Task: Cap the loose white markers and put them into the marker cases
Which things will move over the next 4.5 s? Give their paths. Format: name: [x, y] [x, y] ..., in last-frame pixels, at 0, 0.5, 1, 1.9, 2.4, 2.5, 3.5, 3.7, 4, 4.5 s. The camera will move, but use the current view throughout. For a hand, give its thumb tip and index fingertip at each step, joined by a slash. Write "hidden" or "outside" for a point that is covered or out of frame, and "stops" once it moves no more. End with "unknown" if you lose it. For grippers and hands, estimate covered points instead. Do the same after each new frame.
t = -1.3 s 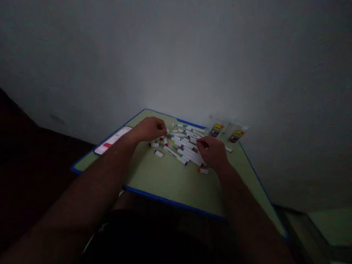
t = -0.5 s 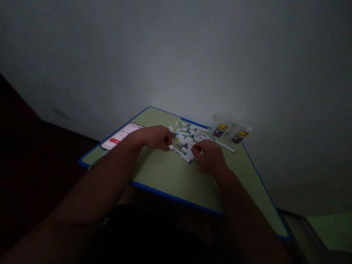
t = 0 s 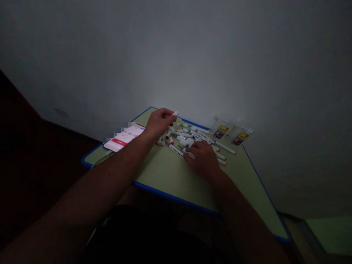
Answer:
white cap with blue end: [175, 114] [176, 116] [172, 116] [177, 122] [177, 122] [177, 122] [181, 124] [181, 125] [182, 128] [183, 129]
white marker with blue end: [178, 152] [177, 155] [183, 154] [205, 131] [215, 139] [216, 139] [219, 138] [218, 139] [221, 139] [221, 138]
left hand: [176, 118]/[174, 117] [179, 119]/[178, 116] [177, 120]/[175, 116] [180, 125]/[181, 121] [182, 126]/[180, 122] [182, 126]/[180, 122] [181, 118]/[177, 127] [182, 122]/[178, 126] [186, 132]/[182, 128] [187, 134]/[186, 129]
right hand: [185, 155]/[185, 151] [180, 161]/[183, 160] [185, 158]/[187, 157] [202, 142]/[205, 142] [208, 140]/[208, 136] [209, 140]/[208, 136] [210, 137]/[209, 136] [208, 139]/[207, 136] [211, 135]/[213, 137] [211, 134]/[212, 138]

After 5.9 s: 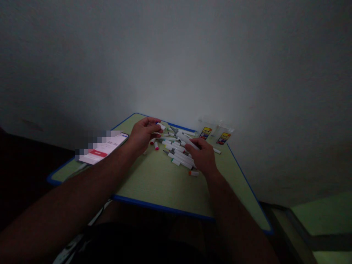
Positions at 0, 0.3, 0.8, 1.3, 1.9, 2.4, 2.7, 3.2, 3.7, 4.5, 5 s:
white cap with blue end: [161, 126] [161, 127] [165, 130] [169, 135] [168, 135] [170, 137] [169, 138] [169, 139] [170, 140] [170, 139] [174, 136]
left hand: [161, 127]/[159, 122] [161, 127]/[159, 122] [165, 131]/[163, 126] [170, 136]/[167, 131] [170, 136]/[167, 132] [170, 138]/[169, 137] [170, 140]/[168, 139] [170, 141]/[168, 140] [170, 141]/[168, 140] [170, 140]/[169, 140] [174, 138]/[174, 134]

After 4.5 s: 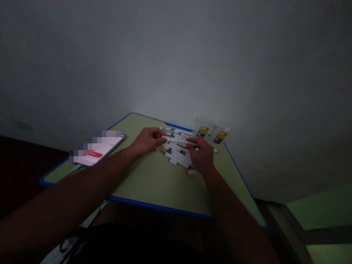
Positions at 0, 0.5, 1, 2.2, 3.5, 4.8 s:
white cap with blue end: [167, 139] [171, 135] [188, 151] [191, 140] [226, 116] hidden
white marker with blue end: [181, 142] [182, 142] [198, 137] [204, 134] [245, 113] [217, 129]
left hand: [167, 140]/[166, 139] [170, 137]/[171, 134] [168, 140]/[169, 138] [168, 143]/[169, 141] [168, 147]/[171, 142] [168, 147]/[170, 142]
right hand: [188, 143]/[185, 140] [183, 146]/[183, 142] [194, 139]/[197, 133] [197, 135]/[199, 132] [257, 109]/[266, 106] [225, 122]/[226, 123]

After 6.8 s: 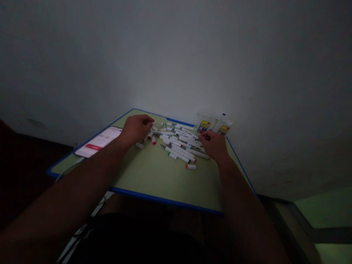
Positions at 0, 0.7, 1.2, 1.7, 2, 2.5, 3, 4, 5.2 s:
white marker with dark end: [177, 154] [177, 154] [177, 154] [177, 154] [177, 154] [177, 154] [177, 154] [182, 142] [183, 143]
white cap with orange end: [191, 166] [191, 166] [191, 166] [191, 166] [191, 166] [191, 166] [191, 166] [191, 166] [180, 155]
left hand: [152, 124]/[154, 122] [143, 129]/[145, 130] [143, 123]/[144, 123] [144, 120]/[144, 121] [144, 122]/[145, 121] [148, 124]/[148, 124] [147, 124]/[148, 123] [148, 123]/[149, 124] [151, 124]/[151, 126]
right hand: [200, 136]/[199, 137] [199, 138]/[198, 138] [197, 140]/[196, 140] [192, 146]/[192, 147] [192, 146]/[192, 148] [187, 153]/[187, 154] [183, 158]/[185, 158] [184, 147]/[187, 149] [184, 149]/[184, 150]

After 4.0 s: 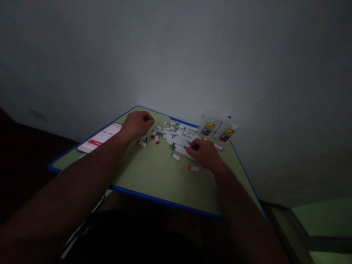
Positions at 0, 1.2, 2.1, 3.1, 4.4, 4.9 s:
white marker with dark end: [185, 143] [187, 144] [190, 138] [192, 140] stops
white cap with dark end: [142, 143] [142, 143] [142, 143] [145, 144] [162, 128] [162, 128]
white cap with orange end: [194, 168] [183, 156] [179, 155] stops
left hand: [153, 122]/[153, 123] [155, 123]/[155, 125] [155, 124]/[155, 126] [144, 145]/[147, 145] [164, 128]/[164, 127] [164, 128]/[165, 125]
right hand: [188, 148]/[190, 150] [187, 151]/[188, 151] [191, 145]/[190, 139] [194, 147]/[192, 142] [196, 143]/[192, 132] [194, 144]/[191, 134]

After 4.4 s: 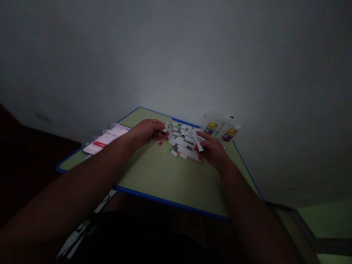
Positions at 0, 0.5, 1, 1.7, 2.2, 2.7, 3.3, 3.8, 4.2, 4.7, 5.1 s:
white marker with dark end: [197, 139] [196, 140] [195, 142] [193, 135] [197, 136] [199, 134] [198, 133] [197, 133] [194, 133] [191, 134] [189, 135]
right hand: [199, 143]/[194, 132] [197, 144]/[194, 134] [195, 145]/[194, 141] [199, 140]/[199, 138] [200, 138]/[202, 135] [200, 138]/[201, 131] [202, 136]/[202, 132] [203, 136]/[205, 133] [202, 137]/[203, 133] [199, 138]/[199, 134] [200, 138]/[198, 133]

